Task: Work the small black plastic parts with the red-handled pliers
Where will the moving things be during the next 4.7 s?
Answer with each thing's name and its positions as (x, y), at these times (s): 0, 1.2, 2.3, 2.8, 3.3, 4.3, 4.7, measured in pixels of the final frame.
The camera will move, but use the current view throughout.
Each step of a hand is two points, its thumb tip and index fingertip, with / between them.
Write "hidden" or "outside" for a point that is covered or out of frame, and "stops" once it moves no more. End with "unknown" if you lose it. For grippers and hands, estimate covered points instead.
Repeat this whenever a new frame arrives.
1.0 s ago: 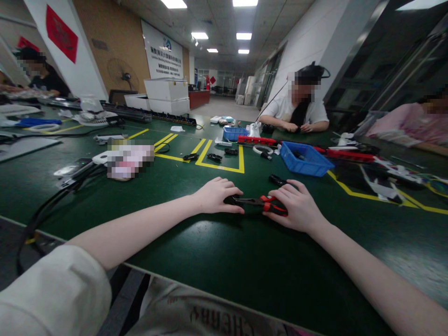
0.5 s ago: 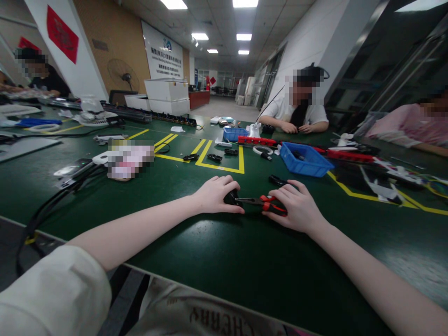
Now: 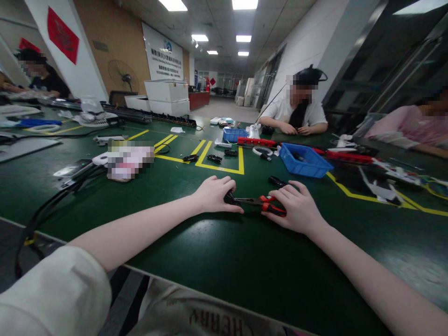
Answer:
left hand: (244, 213)/(231, 193) (242, 207)/(232, 199) (239, 209)/(234, 199) (241, 205)/(234, 199) (241, 204)/(237, 200) (242, 204)/(233, 196) (241, 201)/(239, 192)
right hand: (264, 210)/(269, 197) (264, 209)/(270, 198) (264, 211)/(268, 199) (264, 209)/(268, 197) (268, 203)/(268, 186) (266, 207)/(267, 193) (266, 206)/(266, 190)

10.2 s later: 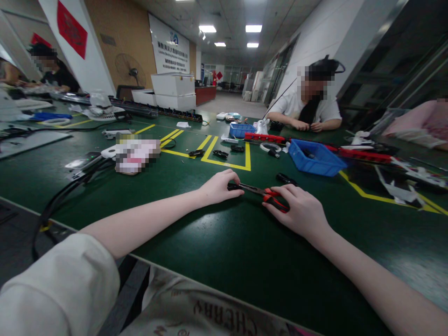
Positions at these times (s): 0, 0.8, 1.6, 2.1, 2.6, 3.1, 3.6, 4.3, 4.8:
red-handled needle-nose pliers: (267, 194) (267, 196) (269, 198) (269, 198) (270, 197) (278, 197) (277, 199) (274, 199) (272, 201)
small black plastic part: (234, 187) (233, 186) (233, 189) (234, 193) (235, 192) (237, 194) (238, 197) stops
left hand: (243, 192)/(238, 186) (243, 193)/(237, 187) (240, 197)/(243, 190) (242, 200)/(246, 193) (243, 200)/(247, 187) (246, 203)/(244, 191) (247, 208)/(248, 196) (246, 208)/(250, 190) (246, 209)/(250, 192)
right hand: (266, 204)/(270, 190) (265, 205)/(271, 194) (269, 206)/(273, 196) (270, 206)/(273, 195) (273, 205)/(273, 193) (282, 202)/(278, 188) (272, 204)/(276, 190) (268, 203)/(274, 194) (266, 207)/(270, 197)

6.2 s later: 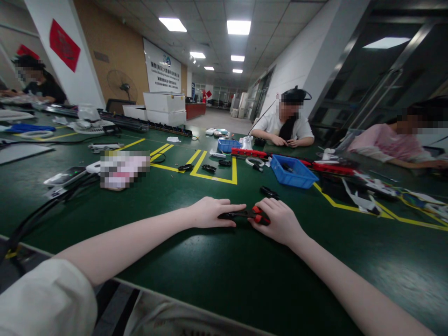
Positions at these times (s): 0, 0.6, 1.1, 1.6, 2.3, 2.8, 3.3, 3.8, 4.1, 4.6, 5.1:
small black plastic part: (227, 217) (228, 214) (227, 207) (227, 209) (228, 210) (227, 209) (227, 208) (227, 211) stops
left hand: (234, 225)/(245, 205) (237, 223)/(245, 203) (234, 215)/(240, 199) (235, 215)/(241, 202) (234, 216)/(243, 202) (235, 216)/(241, 204) (235, 216)/(241, 205) (234, 217)/(245, 203) (234, 217)/(244, 204) (235, 219)/(244, 204) (234, 221)/(245, 203)

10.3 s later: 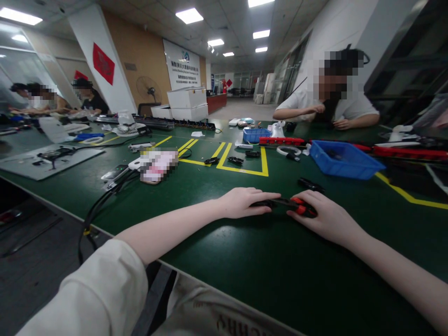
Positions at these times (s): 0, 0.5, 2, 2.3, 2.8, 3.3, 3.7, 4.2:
red-handled needle-nose pliers: (297, 204) (296, 205) (304, 212) (308, 211) (300, 219) (298, 220) (299, 220) (302, 219)
small black plastic part: (261, 203) (255, 199) (255, 207) (255, 207) (260, 214) (259, 212) (264, 209) (266, 209)
left hand: (269, 211)/(280, 194) (262, 205)/(266, 192) (263, 216)/(259, 208) (264, 220)/(255, 208) (269, 231)/(262, 218) (268, 229)/(268, 214) (273, 226)/(279, 195) (282, 224)/(275, 204)
right hand: (290, 211)/(292, 203) (289, 213)/(293, 202) (310, 226)/(313, 213) (319, 225)/(315, 204) (311, 235)/(304, 208) (309, 237)/(302, 212) (308, 235)/(305, 213) (310, 233)/(307, 211)

